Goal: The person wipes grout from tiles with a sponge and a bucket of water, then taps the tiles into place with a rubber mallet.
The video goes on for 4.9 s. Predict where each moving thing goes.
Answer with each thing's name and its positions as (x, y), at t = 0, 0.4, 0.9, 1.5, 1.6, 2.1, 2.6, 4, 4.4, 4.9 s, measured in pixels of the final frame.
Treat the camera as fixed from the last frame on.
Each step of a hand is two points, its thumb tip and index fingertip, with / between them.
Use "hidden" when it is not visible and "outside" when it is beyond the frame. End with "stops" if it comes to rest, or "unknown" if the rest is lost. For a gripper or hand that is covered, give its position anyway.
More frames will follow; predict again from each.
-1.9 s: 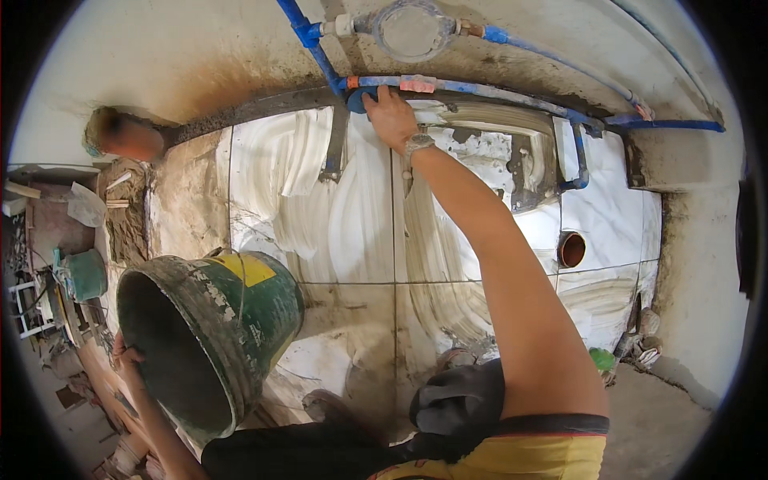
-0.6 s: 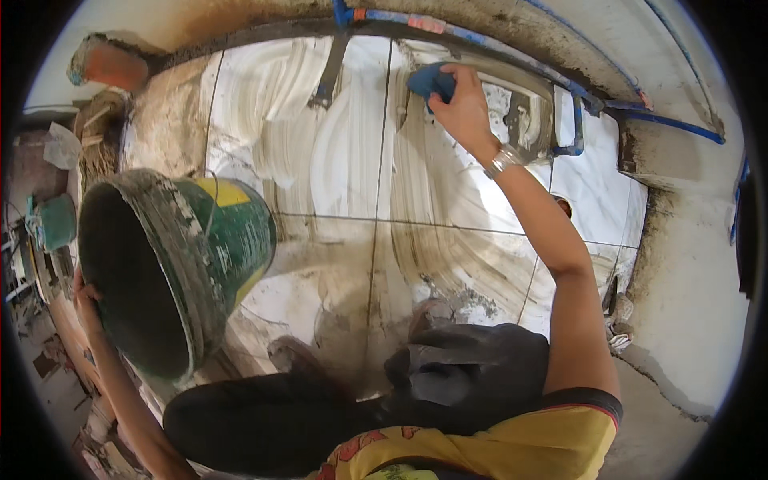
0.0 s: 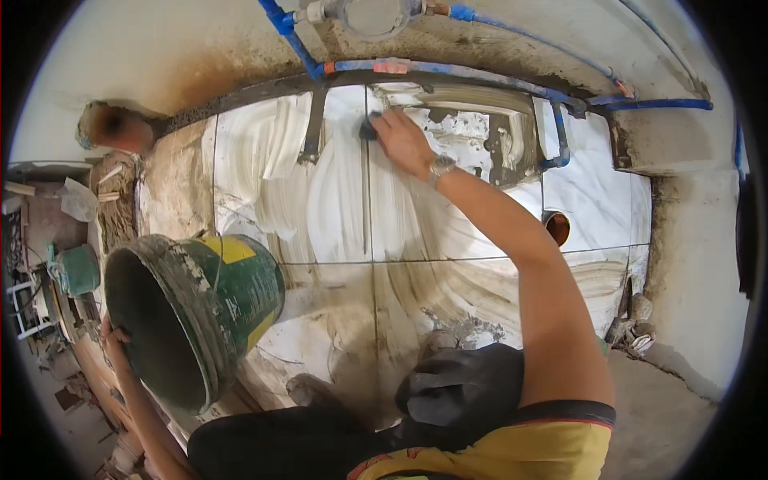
blue sponge: (370, 126) (387, 86) (436, 118) (435, 207) (430, 210) (397, 132) (450, 227) (496, 198) (519, 127) (480, 163)
green plastic bucket: (190, 314) (192, 311) (191, 303) (190, 300) (186, 301) (188, 308) (177, 307) (180, 297) (180, 304) (180, 311)
right hand: (383, 136)/(376, 126) (389, 98)/(387, 85) (448, 134)/(438, 117) (439, 249)/(428, 237) (437, 252)/(427, 235) (414, 144)/(411, 137) (476, 236)/(472, 227) (510, 215)/(511, 193) (531, 155)/(535, 131) (495, 171)/(493, 157)

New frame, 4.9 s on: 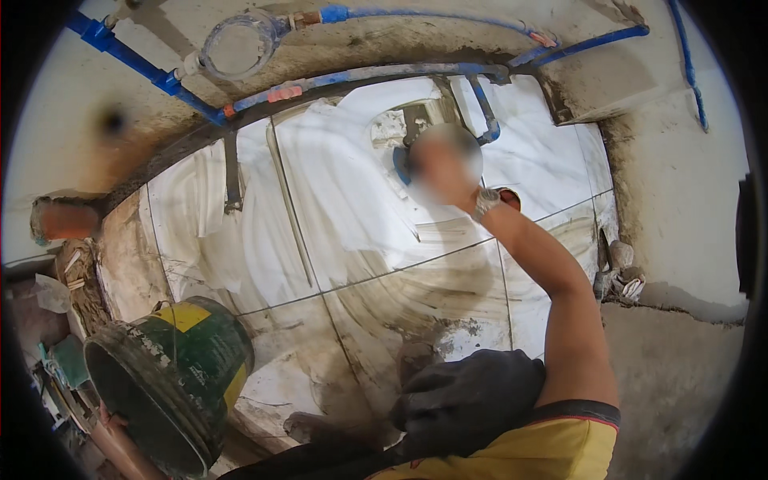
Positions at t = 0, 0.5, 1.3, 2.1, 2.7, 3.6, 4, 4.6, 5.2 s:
blue sponge: (404, 162) (452, 133) (427, 86) (447, 168) (444, 110) (406, 99) (373, 100) (114, 387) hidden
green plastic bucket: (168, 382) (166, 377) (167, 379) (166, 361) (165, 358) (161, 368) (166, 374) (168, 341) (183, 336)
left hand: (101, 408)/(108, 402) (105, 415)/(112, 411) (106, 412)/(114, 411) (106, 400)/(115, 400) (100, 389)/(105, 388) (106, 401)/(101, 386) (107, 403)/(105, 385) (113, 387)/(102, 364) (125, 396)/(109, 369)
right hand: (423, 166)/(416, 153) (467, 143)/(466, 126) (438, 96)/(438, 87) (440, 188)/(446, 168) (436, 126)/(445, 112) (398, 115)/(408, 106) (362, 113)/(376, 104) (122, 388)/(104, 378) (218, 329)/(206, 323)

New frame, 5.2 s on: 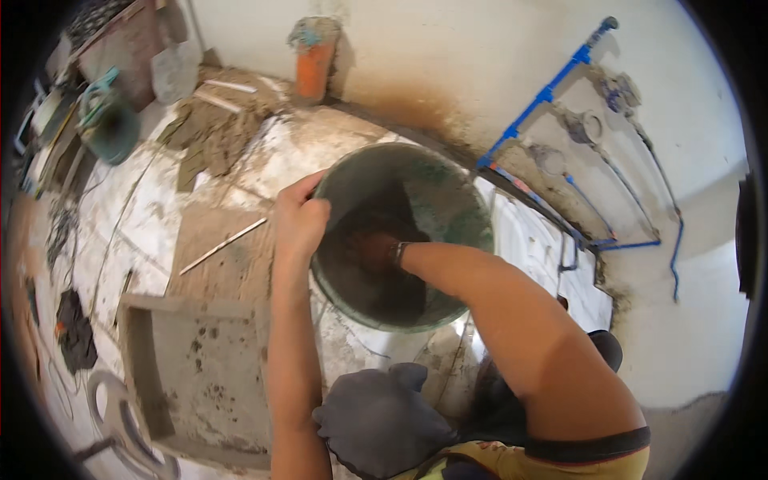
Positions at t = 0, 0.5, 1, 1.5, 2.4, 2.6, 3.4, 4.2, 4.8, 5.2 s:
green plastic bucket: (402, 235) (352, 227) (417, 250) stops
green rubber mallet: (573, 396) (573, 396) (573, 396) (573, 396) (562, 398) (573, 402) (546, 294) (549, 294) (546, 299) (546, 301)
left hand: (323, 207)/(333, 175) (270, 203)/(279, 174) (376, 373)/(368, 321) (423, 440)/(392, 418) (531, 276)/(534, 237) (530, 289)/(528, 251) (518, 283)/(522, 243) stops
right hand: (366, 263)/(349, 252) (337, 249)/(329, 232) (555, 226)/(540, 216) (631, 321)/(629, 324) (559, 414)/(558, 415) (565, 421)/(566, 421) (544, 328)/(538, 332) (547, 326)/(540, 328) (543, 335)/(539, 334) (545, 334)/(540, 332)

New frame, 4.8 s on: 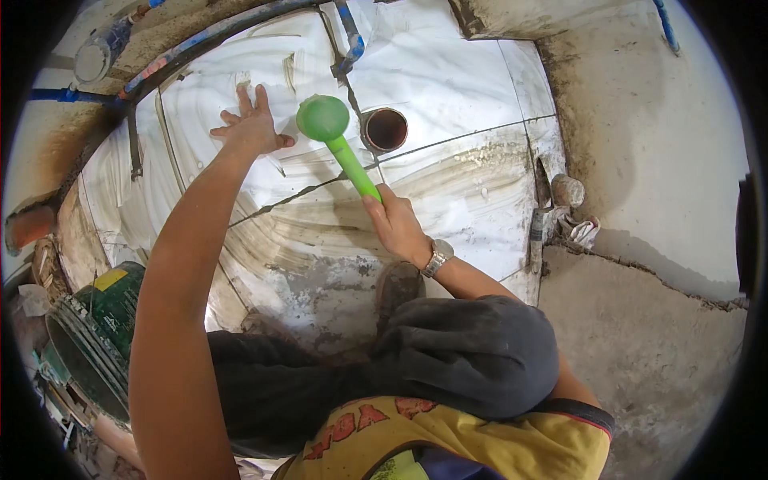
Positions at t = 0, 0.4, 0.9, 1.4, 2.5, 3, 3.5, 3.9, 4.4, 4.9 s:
green rubber mallet: (337, 143) (338, 148) (341, 141) (333, 144) (344, 133) (311, 100) (314, 99) (276, 58) (273, 45) (277, 40)
left hand: (289, 144)/(259, 88) (291, 145)/(260, 87) (289, 145)/(261, 87) (287, 145)/(257, 89) (291, 147)/(258, 89) (301, 141)/(254, 97) (304, 135)/(259, 91) (299, 143)/(253, 97) stops
right hand: (367, 207)/(374, 195) (368, 205)/(372, 194) (369, 196)/(371, 183) (366, 201)/(370, 189) (380, 175)/(384, 175) (373, 148)/(375, 145) (373, 128)/(380, 140) (329, 102)/(333, 112) (317, 89)/(324, 96) (322, 90)/(330, 95)

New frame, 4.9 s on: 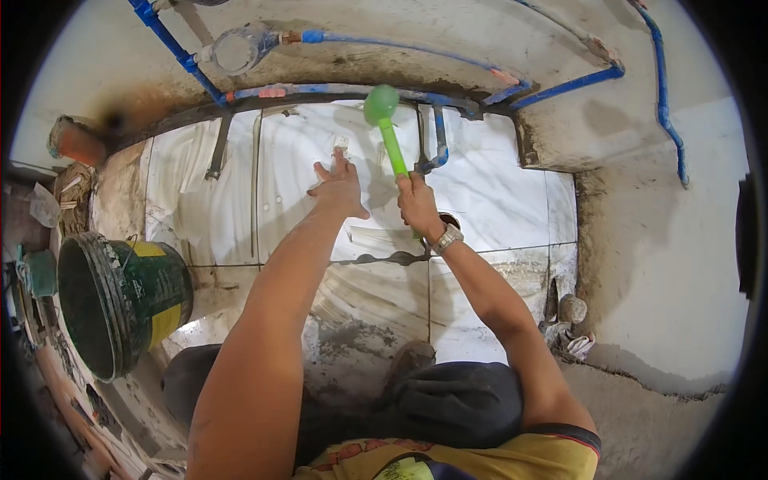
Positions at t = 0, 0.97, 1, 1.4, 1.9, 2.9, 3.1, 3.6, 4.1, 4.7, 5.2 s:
green rubber mallet: (388, 128) (391, 135) (386, 131) (389, 126) (339, 126) (325, 128) (326, 129) (332, 121) (322, 126) (323, 121) (319, 120)
right hand: (402, 181)/(404, 186) (408, 182)/(414, 186) (405, 182)/(410, 187) (402, 181)/(403, 189) (370, 180)/(376, 175) (354, 173)/(363, 173) (354, 179)/(359, 174) (365, 182)/(369, 179) (358, 176)/(369, 174) (360, 166)/(371, 172) (355, 171)/(368, 173)

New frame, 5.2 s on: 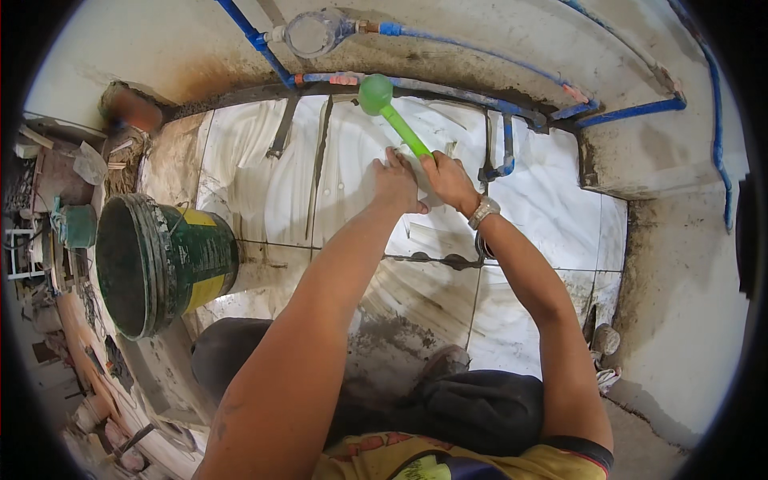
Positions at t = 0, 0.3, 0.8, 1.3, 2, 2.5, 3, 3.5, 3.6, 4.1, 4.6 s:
green rubber mallet: (390, 114) (383, 118) (480, 184) (480, 219) (437, 234) (443, 220) (457, 200) (451, 192) (456, 203) (452, 209) (452, 231)
right hand: (421, 170)/(433, 173) (418, 168)/(426, 174) (503, 249)/(495, 261) (488, 277)/(484, 285) (454, 296)/(456, 295) (445, 295)/(453, 283) (464, 265)/(465, 269) (464, 260)/(464, 267) (465, 263)/(465, 269) (468, 273)/(470, 275) (464, 290)/(465, 288)

